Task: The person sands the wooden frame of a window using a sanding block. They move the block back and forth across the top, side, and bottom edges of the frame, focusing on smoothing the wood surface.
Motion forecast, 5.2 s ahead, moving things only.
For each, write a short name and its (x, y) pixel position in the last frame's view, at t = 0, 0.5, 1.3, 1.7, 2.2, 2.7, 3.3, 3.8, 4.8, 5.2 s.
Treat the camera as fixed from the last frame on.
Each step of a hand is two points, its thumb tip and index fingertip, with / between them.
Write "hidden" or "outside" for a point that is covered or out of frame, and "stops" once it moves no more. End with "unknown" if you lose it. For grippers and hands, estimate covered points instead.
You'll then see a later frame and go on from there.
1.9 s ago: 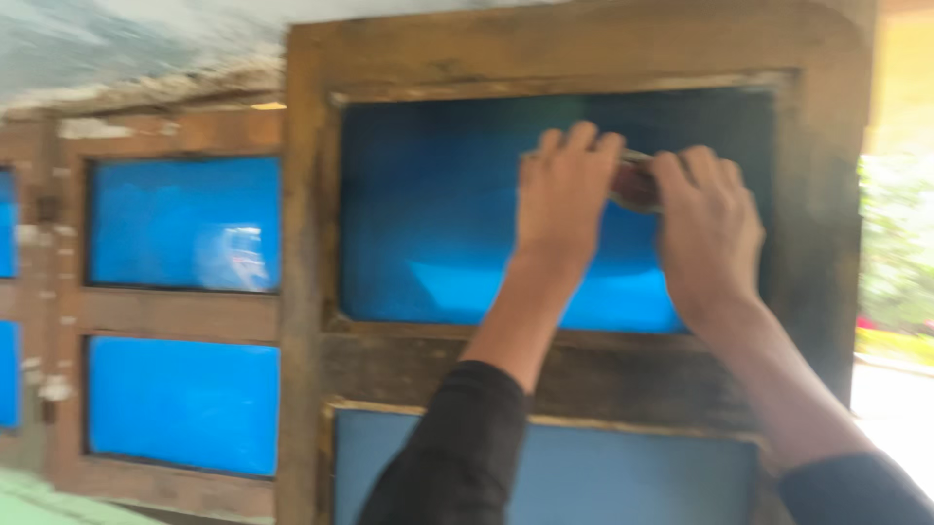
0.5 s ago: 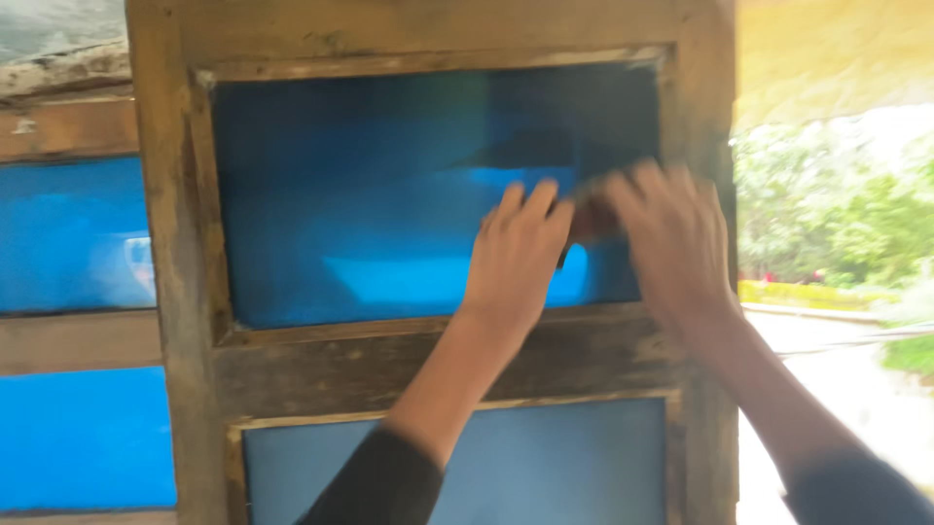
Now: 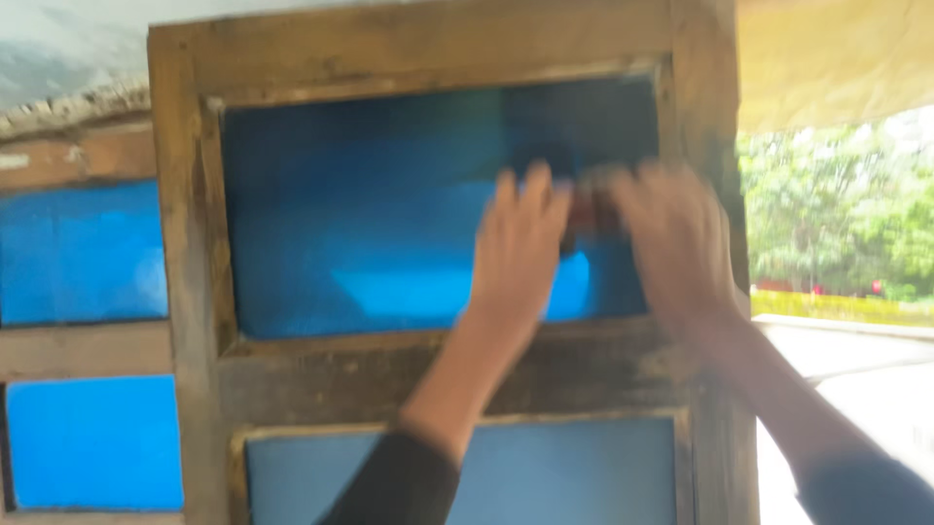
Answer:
folded gray and red cloth pad: (590, 209) (543, 237) (272, 235) (307, 345) (563, 328) (288, 240) (522, 114) (325, 120) (536, 304) (338, 316)
left hand: (551, 218)/(564, 180) (502, 245)/(521, 224) (227, 262)/(245, 214) (257, 356)/(293, 329) (507, 338)/(525, 329) (250, 270)/(261, 228) (489, 141)/(499, 119) (298, 159)/(300, 109) (480, 329)/(511, 287) (299, 340)/(318, 294)
right hand: (628, 225)/(611, 205) (592, 268)/(562, 232) (316, 234)/(293, 218) (364, 355)/(333, 330) (614, 365)/(570, 315) (338, 236)/(316, 218) (559, 140)/(539, 104) (339, 170)/(344, 106) (540, 343)/(559, 294) (343, 358)/(352, 296)

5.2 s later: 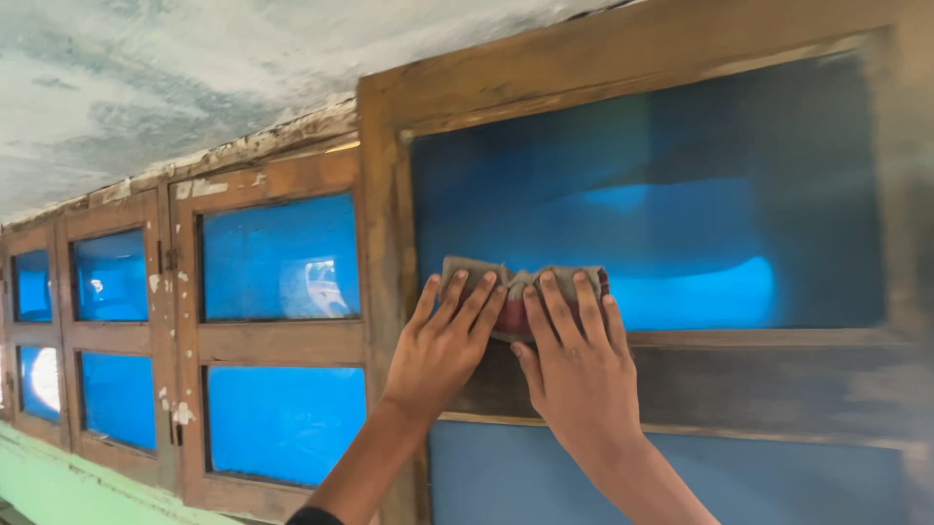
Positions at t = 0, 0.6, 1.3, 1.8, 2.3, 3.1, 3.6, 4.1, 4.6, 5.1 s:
folded gray and red cloth pad: (515, 305) (363, 118) (366, 154) (384, 310) (355, 129) (504, 82) (701, 42) (912, 1) outside outside
left hand: (476, 323)/(497, 283) (342, 168)/(345, 115) (364, 186)/(355, 152) (363, 349)/(379, 315) (362, 151)/(352, 122) (472, 106)/(503, 69) (663, 69)/(675, 45) (827, 36)/(850, 15) (870, 125)/(913, 72) (919, 236)/outside
right hand: (520, 343)/(534, 287) (389, 145)/(363, 108) (388, 149)/(362, 143) (419, 322)/(391, 293) (367, 122)/(354, 110) (531, 97)/(534, 80) (733, 43)/(709, 30) outside/(908, 4) outside outside

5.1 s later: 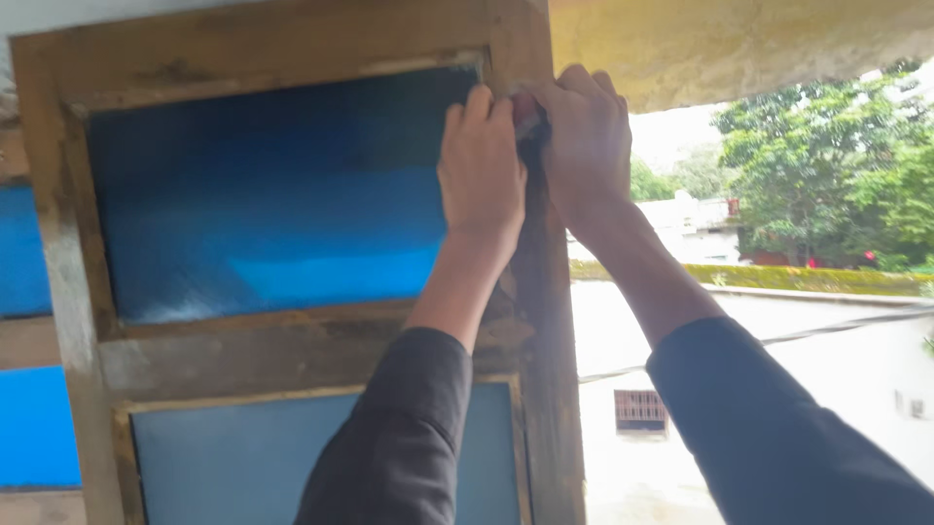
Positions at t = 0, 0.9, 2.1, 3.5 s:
folded gray and red cloth pad: (527, 117) (522, 307) (421, 318) (93, 413)
left hand: (508, 170)/(508, 122) (480, 322)/(498, 297) (378, 326)/(381, 309) (60, 445)/(72, 414)
right hand: (546, 129)/(527, 99) (544, 334)/(529, 291) (455, 339)/(436, 312) (130, 430)/(107, 409)

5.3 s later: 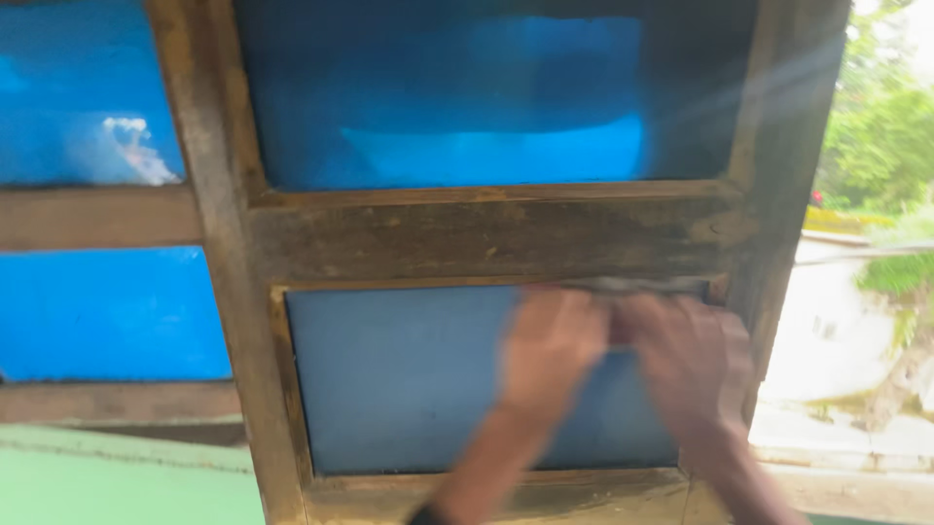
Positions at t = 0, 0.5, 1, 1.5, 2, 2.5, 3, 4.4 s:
folded gray and red cloth pad: (619, 314) (455, 322) (351, 367) (348, 435) (327, 411) (326, 345) (326, 322) (643, 372)
left hand: (571, 319)/(578, 308) (416, 333)/(431, 310) (300, 399)/(318, 370) (316, 440)/(327, 417) (297, 434)/(302, 397) (290, 386)/(301, 352) (289, 364)/(294, 326) (607, 397)/(628, 364)
right hand: (635, 329)/(622, 310) (517, 337)/(487, 302) (395, 379)/(374, 353) (382, 449)/(360, 409) (367, 429)/(342, 389) (371, 385)/(340, 342) (377, 355)/(341, 318) (682, 395)/(662, 354)

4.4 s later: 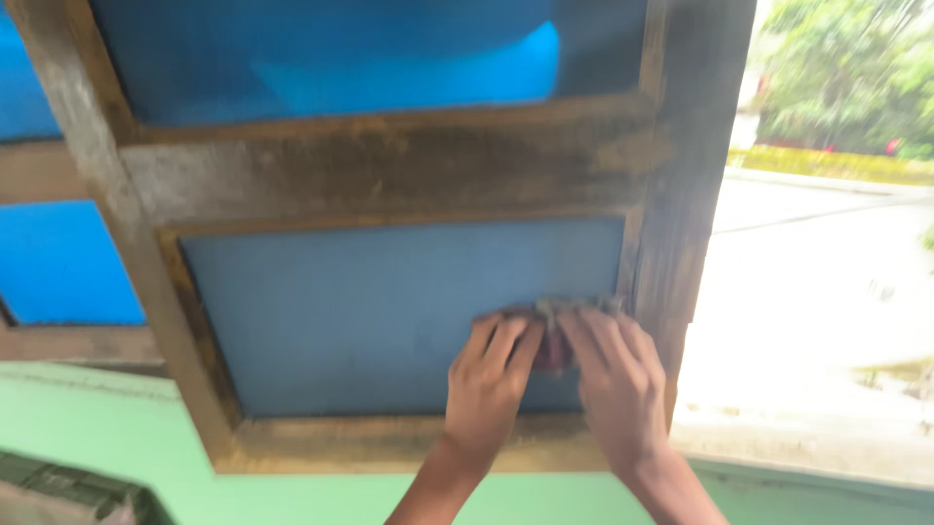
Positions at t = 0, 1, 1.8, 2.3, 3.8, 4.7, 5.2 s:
folded gray and red cloth pad: (552, 337) (302, 440) (377, 482) (290, 480) (603, 438) (647, 388) (676, 344)
left hand: (516, 362)/(534, 328) (281, 450)/(294, 423) (333, 495)/(348, 470) (254, 493)/(270, 469) (577, 429)/(594, 403) (621, 405)/(627, 372) (653, 388)/(655, 354)
right hand: (593, 361)/(569, 318) (354, 465)/(332, 421) (406, 499)/(392, 472) (334, 500)/(312, 470) (631, 438)/(620, 405) (662, 394)/(660, 360) (681, 371)/(683, 335)

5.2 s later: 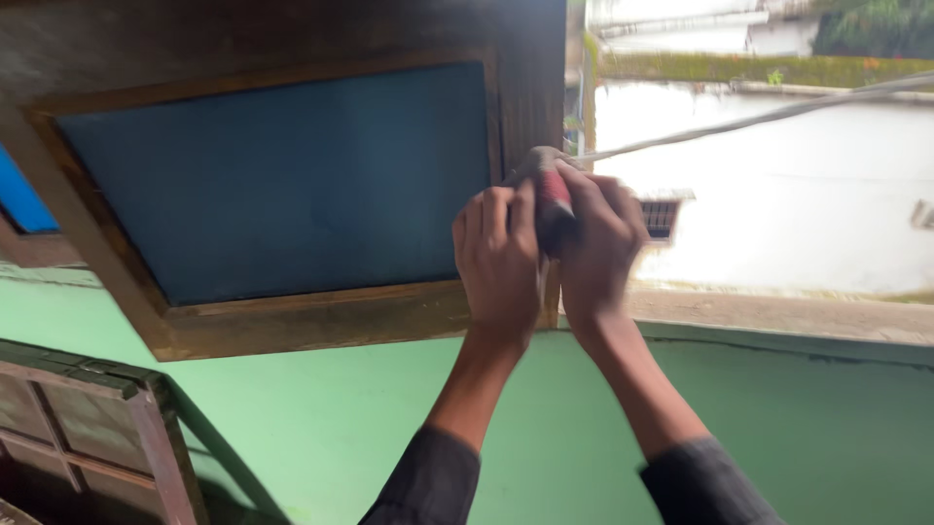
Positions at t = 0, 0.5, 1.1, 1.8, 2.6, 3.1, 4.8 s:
folded gray and red cloth pad: (552, 197) (525, 325) (343, 338) (270, 341) (93, 318) (75, 253) outside
left hand: (528, 244)/(523, 206) (505, 341)/(507, 318) (318, 342)/(326, 319) (223, 347)/(226, 323) (50, 311)/(49, 280) (38, 263)/(20, 224) outside
right hand: (564, 228)/(560, 186) (530, 336)/(533, 307) (367, 349)/(355, 312) (322, 360)/(294, 323) (153, 337)/(145, 326) (123, 263)/(105, 241) outside

